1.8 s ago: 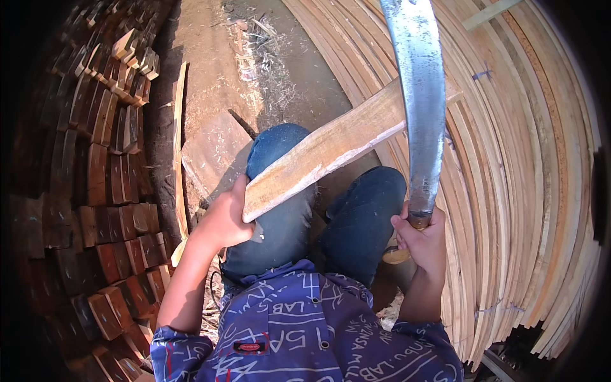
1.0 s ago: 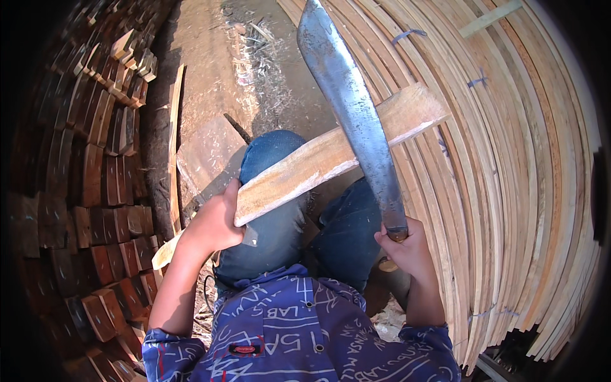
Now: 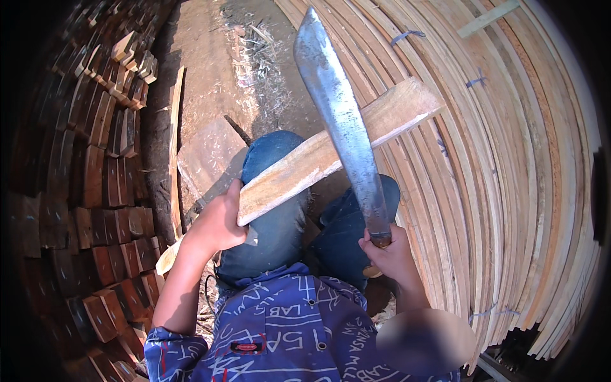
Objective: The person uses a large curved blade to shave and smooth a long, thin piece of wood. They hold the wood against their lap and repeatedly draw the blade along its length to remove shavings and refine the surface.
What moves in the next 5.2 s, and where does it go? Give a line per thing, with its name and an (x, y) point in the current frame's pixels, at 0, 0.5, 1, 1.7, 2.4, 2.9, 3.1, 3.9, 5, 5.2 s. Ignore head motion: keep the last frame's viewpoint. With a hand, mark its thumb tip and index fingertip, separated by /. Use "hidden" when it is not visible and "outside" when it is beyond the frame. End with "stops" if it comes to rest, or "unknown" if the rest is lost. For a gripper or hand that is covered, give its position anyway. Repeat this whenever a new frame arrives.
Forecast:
large steel machete: (352, 143) (358, 156) (371, 157) (359, 149) (267, 171) (267, 187) (284, 180) (258, 187) (275, 168) (248, 179)
long pale wooden slat: (302, 167) (295, 177) (291, 186) (288, 180) (297, 190) (296, 188) (295, 190) (291, 189) (299, 188) (297, 184)
left hand: (242, 224)/(240, 188) (248, 227)/(239, 197) (252, 239)/(243, 205) (252, 240)/(246, 217) (265, 236)/(260, 221) (270, 229)/(269, 210) stops
right hand: (361, 241)/(367, 241) (349, 245)/(355, 242) (369, 229)/(369, 236) (379, 224)/(378, 222) (332, 212)/(342, 197) (343, 200)/(346, 186) (363, 196)/(369, 186) (335, 197)/(341, 184) (355, 208)/(361, 203) (333, 202)/(337, 191)

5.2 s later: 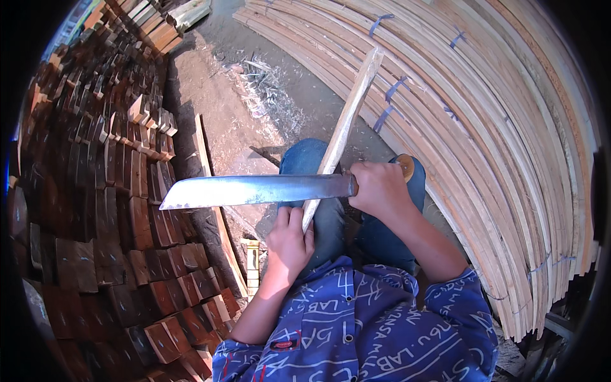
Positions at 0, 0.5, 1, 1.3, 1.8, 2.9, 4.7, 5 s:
large steel machete: (279, 188) (321, 176) (304, 148) (266, 186) (325, 81) (357, 79) (344, 117) (383, 88)
long pale wooden slat: (321, 181) (326, 186) (309, 183) (302, 181) (309, 185) (328, 194) (322, 188) (320, 186)
left hand: (308, 222)/(301, 213) (310, 225)/(304, 213) (301, 220)/(294, 213) (294, 222)/(287, 208) (300, 223)/(292, 212) (309, 230)/(300, 211) (303, 223)/(300, 215) (302, 219)/(299, 212)
right hand: (356, 189)/(357, 179) (396, 179)/(397, 170) (376, 187)/(380, 181) (345, 207)/(347, 199) (357, 164)/(364, 158) (378, 169)/(398, 166) (388, 194)/(401, 199) (388, 179)/(400, 187)

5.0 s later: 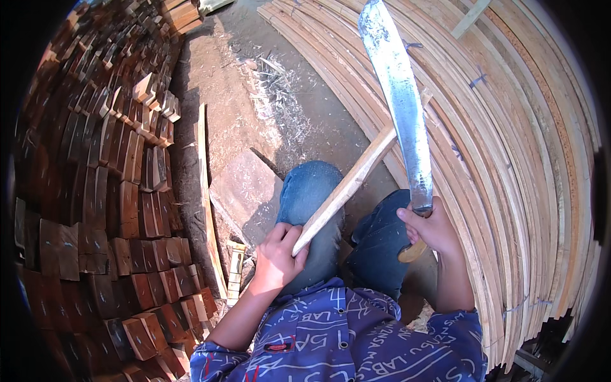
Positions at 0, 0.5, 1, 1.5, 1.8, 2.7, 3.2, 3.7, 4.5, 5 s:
large steel machete: (409, 124) (382, 132) (342, 160) (396, 125) (321, 164) (366, 115) (398, 109) (365, 146) (369, 139) (399, 124)
right hand: (396, 215)/(405, 224) (388, 222)/(398, 228) (376, 233)/(387, 234) (382, 214)/(391, 222) (367, 228)/(376, 231) (388, 199)/(398, 205) (395, 200)/(406, 208) (398, 217)/(410, 221) (402, 218)/(412, 222) (393, 217)/(405, 223)

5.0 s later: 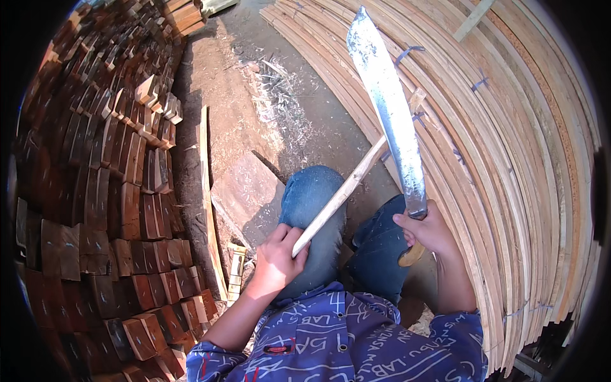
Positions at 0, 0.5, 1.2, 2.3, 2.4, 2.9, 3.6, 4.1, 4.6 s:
large steel machete: (399, 129) (335, 184) (399, 120) (377, 128) (411, 122) (360, 159) (361, 158) (367, 149) (330, 167)
long pale wooden slat: (325, 214) (323, 213) (337, 218) (331, 215) (333, 215) (329, 216) (328, 215) (327, 214) (321, 214)
right hand: (393, 222)/(404, 228) (384, 240)/(394, 240) (394, 210)/(403, 220) (398, 220)/(409, 227) (398, 217)/(408, 225) (392, 230)/(403, 235) (392, 235)/(402, 240) (388, 242)/(395, 243) (356, 252)/(364, 256)

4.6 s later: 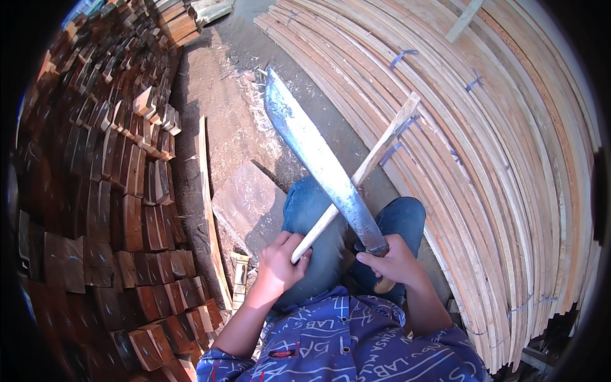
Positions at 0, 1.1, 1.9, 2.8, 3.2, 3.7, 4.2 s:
large steel machete: (329, 175) (355, 134) (355, 156) (351, 144) (346, 149) (330, 137) (361, 143)
long pale wooden slat: (323, 222) (316, 219) (317, 219) (306, 215) (307, 215) (312, 218) (313, 219)
right hand: (358, 257)/(367, 261) (373, 220)/(384, 227) (376, 233)/(384, 232) (366, 227)/(376, 234) (357, 228)/(368, 235) (350, 230)/(356, 229) (359, 223)/(367, 229)

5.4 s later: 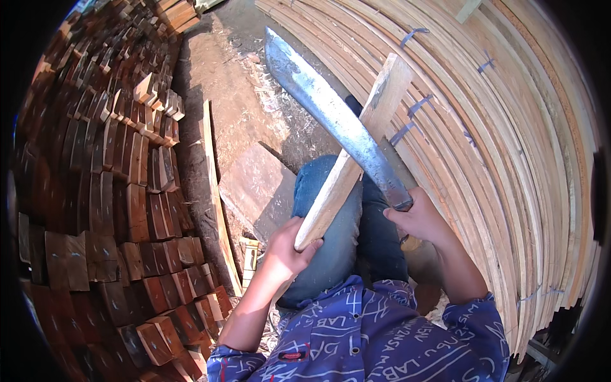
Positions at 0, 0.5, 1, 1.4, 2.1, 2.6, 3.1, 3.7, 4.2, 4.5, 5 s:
large steel machete: (349, 132) (314, 169) (380, 111) (331, 170) (356, 108) (388, 123) (387, 88) (406, 88) (386, 106) (374, 120) (401, 98)
long pale wooden slat: (329, 201) (331, 201) (337, 204) (334, 201) (336, 207) (342, 210) (338, 207) (339, 205) (340, 203) (336, 204) (341, 201)
left hand: (318, 241)/(313, 223) (319, 243)/(313, 227) (322, 244)/(315, 229) (321, 241)/(314, 229) (321, 242)/(315, 231) (324, 242)/(319, 234) (330, 239)/(319, 229) stops
right hand: (387, 207)/(393, 209) (384, 219)/(392, 222) (401, 200)/(407, 203) (398, 224)/(402, 223) (376, 198)/(390, 204) (383, 207)/(394, 215) (388, 174)/(397, 183) (396, 177)/(402, 186) (396, 189)/(402, 194) (393, 204)/(401, 209) (399, 190)/(405, 196)

